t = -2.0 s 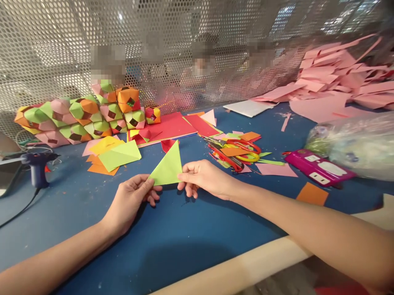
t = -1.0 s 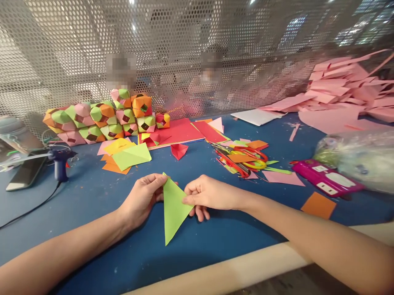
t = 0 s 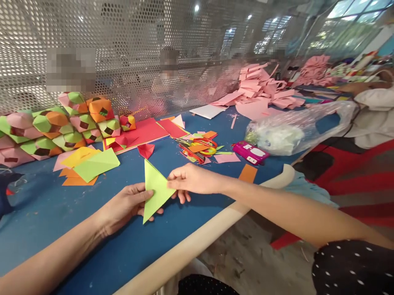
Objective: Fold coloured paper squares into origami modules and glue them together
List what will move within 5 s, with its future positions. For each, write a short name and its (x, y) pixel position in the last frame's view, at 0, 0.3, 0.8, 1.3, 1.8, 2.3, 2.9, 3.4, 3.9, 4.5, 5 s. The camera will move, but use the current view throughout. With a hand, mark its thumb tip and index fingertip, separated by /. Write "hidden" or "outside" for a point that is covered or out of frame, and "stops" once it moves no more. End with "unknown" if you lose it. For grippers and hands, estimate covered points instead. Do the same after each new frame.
green origami paper: (156, 189) (153, 189) (149, 189) (147, 189) (149, 194) (149, 195) (149, 197) (150, 199) (151, 200) stops
red and yellow scissors: (200, 147) (200, 147) (199, 144) (205, 143) (199, 204) (193, 209) (191, 208) (189, 209) (188, 210) (185, 208) (184, 207)
left hand: (156, 192)/(165, 191) (153, 191)/(161, 190) (149, 192)/(155, 190) (148, 192)/(146, 181) (149, 197)/(147, 174) (147, 197)/(145, 175) (147, 197)/(144, 176) (148, 200)/(146, 178) (149, 203)/(147, 180) (151, 205)/(151, 182) (151, 205)/(151, 183)
right hand: (166, 184)/(171, 187) (205, 139)/(201, 142) (203, 145)/(200, 139) (199, 142)/(197, 143) (186, 202)/(184, 199) (180, 212)/(179, 204) (179, 210)/(178, 205) (176, 212)/(175, 203) (176, 209)/(177, 208) (173, 209)/(172, 206) (173, 208)/(172, 207)

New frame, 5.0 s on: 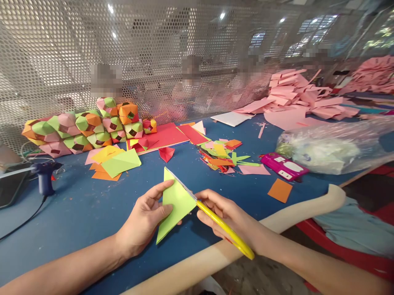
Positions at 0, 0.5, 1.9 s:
green origami paper: (176, 202) (176, 203) (153, 183)
red and yellow scissors: (208, 212) (208, 212) (213, 192)
left hand: (175, 204)/(174, 183) (177, 206)/(176, 185) (155, 185)/(151, 169)
right hand: (196, 211)/(195, 210) (195, 210)/(194, 210) (216, 195)/(209, 184)

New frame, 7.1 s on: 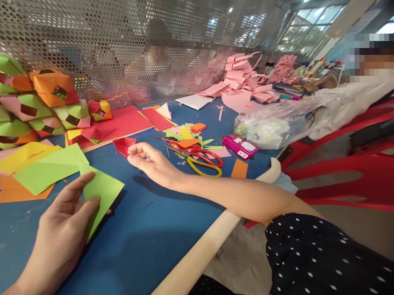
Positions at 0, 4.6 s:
right hand: (126, 160)/(127, 156) (129, 193)/(122, 179)

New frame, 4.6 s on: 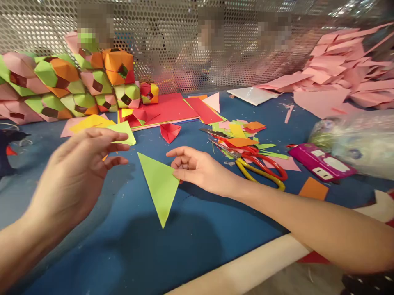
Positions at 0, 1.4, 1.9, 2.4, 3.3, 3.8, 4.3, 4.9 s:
green origami paper: (160, 185) (159, 175) (165, 180) (162, 172) (163, 185) (164, 186) (163, 184) (168, 195)
left hand: (112, 138)/(117, 139) (148, 172)/(146, 160) (149, 173)/(147, 160) (152, 174)/(140, 149) (158, 185)/(163, 172) (158, 188)/(163, 177) (157, 185)/(162, 172) (159, 182)/(166, 175)

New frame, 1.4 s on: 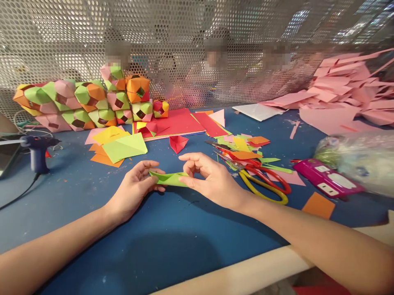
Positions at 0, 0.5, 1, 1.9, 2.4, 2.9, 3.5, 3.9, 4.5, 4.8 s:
green origami paper: (170, 179) (175, 184) (173, 177) (173, 188) (173, 189) (173, 188) (178, 196) (182, 202) (177, 203) (178, 204)
left hand: (161, 175)/(159, 166) (161, 177)/(160, 166) (165, 177)/(154, 156) (169, 188)/(173, 177) (168, 190)/(173, 181) (168, 187)/(172, 176) (170, 184)/(176, 179) (177, 189)/(174, 200) (174, 189)/(173, 199) (173, 181)/(175, 187)
right hand: (182, 179)/(179, 162) (180, 174)/(179, 165) (180, 174)/(182, 163) (179, 177)/(179, 165) (179, 178)/(177, 167) (179, 175)/(179, 164) (178, 179)/(182, 165) (178, 182)/(186, 183) (178, 186)/(183, 187) (177, 184)/(182, 187)

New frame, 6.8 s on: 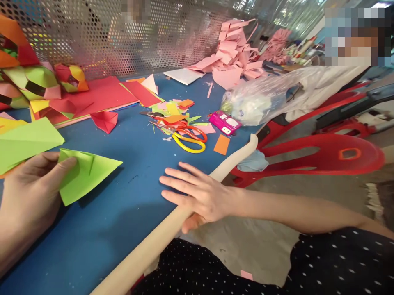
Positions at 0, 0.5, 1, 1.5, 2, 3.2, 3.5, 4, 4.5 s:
green origami paper: (82, 174) (84, 176) (82, 176) (83, 175) (82, 182) (91, 190) (94, 190) (99, 195) (96, 202)
orange paper rectangle: (222, 145) (215, 139) (166, 120) stops
right hand: (180, 231)/(163, 201) (214, 160)/(212, 143) (184, 111)/(176, 115) (151, 143)/(148, 149) (71, 150)/(67, 149) (90, 175)/(94, 175) (94, 175)/(98, 175) (95, 177)/(95, 178) (100, 178)/(92, 186)

